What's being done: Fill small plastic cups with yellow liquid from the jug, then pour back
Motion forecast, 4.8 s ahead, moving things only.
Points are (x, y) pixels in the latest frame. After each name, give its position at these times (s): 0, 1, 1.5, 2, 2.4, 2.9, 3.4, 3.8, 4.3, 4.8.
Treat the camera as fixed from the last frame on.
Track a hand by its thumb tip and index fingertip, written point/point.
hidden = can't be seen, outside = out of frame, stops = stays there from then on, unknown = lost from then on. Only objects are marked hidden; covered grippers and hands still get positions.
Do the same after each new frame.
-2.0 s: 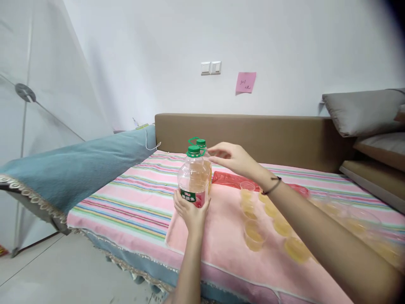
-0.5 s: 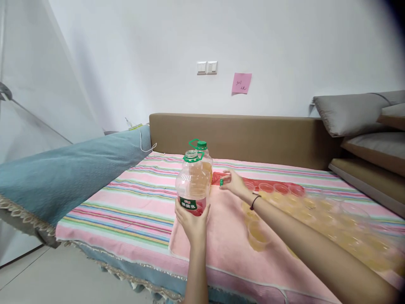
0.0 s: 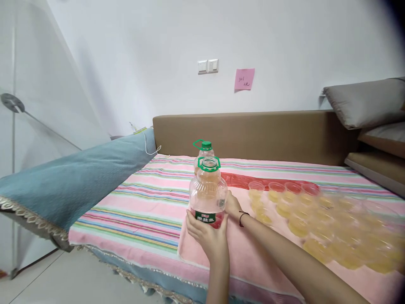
small clear plastic cup: (383, 253) (383, 253) (383, 253) (383, 253) (383, 253) (383, 253) (383, 253) outside outside outside
left hand: (222, 212)/(186, 209) (220, 226)/(204, 218) (219, 224)/(203, 216) (226, 219)/(195, 211) (230, 219)/(192, 206) (234, 218)/(206, 208) (254, 236)/(259, 224) (256, 234)/(253, 220) (249, 232)/(239, 222) (251, 233)/(241, 223)
right hand: (217, 200)/(220, 192) (229, 182)/(210, 186) unknown

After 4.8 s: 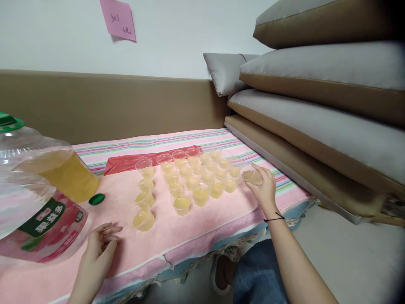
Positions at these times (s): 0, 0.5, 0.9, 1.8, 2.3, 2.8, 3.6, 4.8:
small clear plastic cup: (252, 177) (248, 175) (246, 173) (246, 173) (246, 174) (248, 174) (244, 172) (247, 176)
right hand: (248, 180)/(251, 166) (247, 179)/(248, 165) (248, 179)/(247, 165) (251, 177)/(240, 165) (253, 178)/(244, 164) (255, 178)/(247, 164) (249, 175)/(237, 165) (253, 179)/(250, 165)

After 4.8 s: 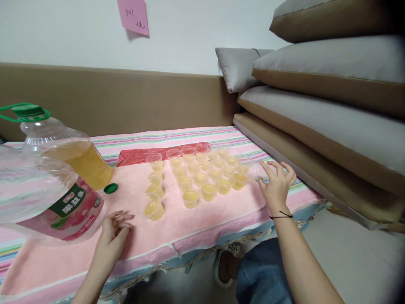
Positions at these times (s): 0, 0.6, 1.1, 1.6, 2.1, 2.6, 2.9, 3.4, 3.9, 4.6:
small clear plastic cup: (258, 172) (283, 162) (266, 160) stops
small clear plastic cup: hidden (240, 167) (240, 167) (240, 167) (241, 165) (255, 171) (257, 174) stops
right hand: (262, 176)/(260, 162) (272, 165)/(282, 164) (258, 161)/(266, 160) (258, 167)/(265, 165) (240, 169)/(245, 159) (253, 169)/(260, 159) (254, 174)/(259, 161) (254, 174)/(255, 160) (255, 175)/(252, 160) (254, 174)/(257, 160)

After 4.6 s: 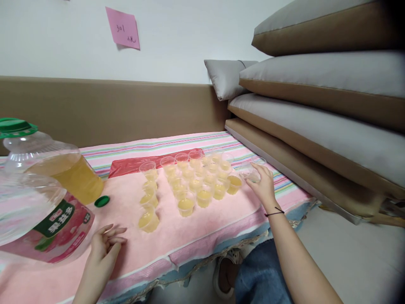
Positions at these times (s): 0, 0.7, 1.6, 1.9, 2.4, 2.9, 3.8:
small clear plastic cup: (251, 176) (255, 178) (234, 179) (230, 179) (230, 176) (231, 179) (233, 178)
right hand: (248, 178)/(249, 164) (250, 179)/(254, 167) (235, 182)/(230, 168) (234, 182)/(225, 170) (235, 180)/(221, 172) (239, 181)/(226, 171) (240, 181)/(229, 170)

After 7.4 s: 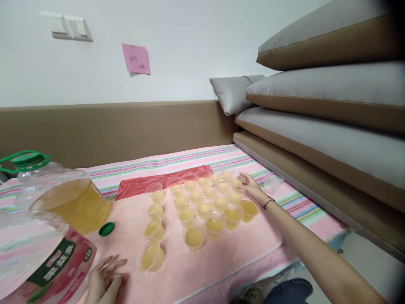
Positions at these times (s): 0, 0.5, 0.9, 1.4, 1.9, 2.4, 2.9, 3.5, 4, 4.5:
small clear plastic cup: (236, 182) (258, 184) (262, 217) (257, 217) (254, 214) (251, 212) (251, 212) (248, 208) (241, 212) (243, 211)
left hand: (124, 268)/(112, 259) (125, 272)/(112, 259) (125, 275)/(113, 260) (123, 277)/(115, 260) (121, 280)/(113, 262) (120, 281)/(114, 263) (121, 280)/(114, 262) stops
right hand: (235, 186)/(237, 173) (255, 187)/(258, 175) (254, 220)/(257, 200) (247, 221)/(251, 202) (246, 221)/(249, 201) (246, 220)/(249, 200) (247, 218)/(244, 199) (250, 210)/(238, 196) (252, 205)/(232, 203) (255, 207)/(240, 206)

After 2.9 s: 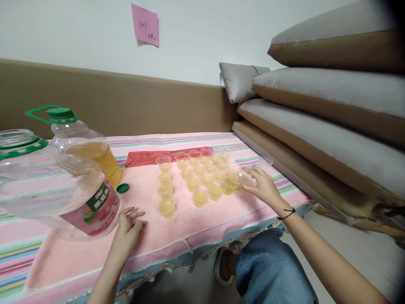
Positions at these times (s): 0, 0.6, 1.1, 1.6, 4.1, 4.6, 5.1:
small clear plastic cup: (246, 179) (244, 176) (238, 178) (240, 179) (247, 165) (237, 167) (242, 165)
right hand: (242, 183)/(241, 170) (245, 178)/(237, 167) (247, 174)/(232, 172) (250, 175)/(237, 174) (244, 171)/(239, 162) (238, 173)/(230, 164) (240, 169)/(236, 161)

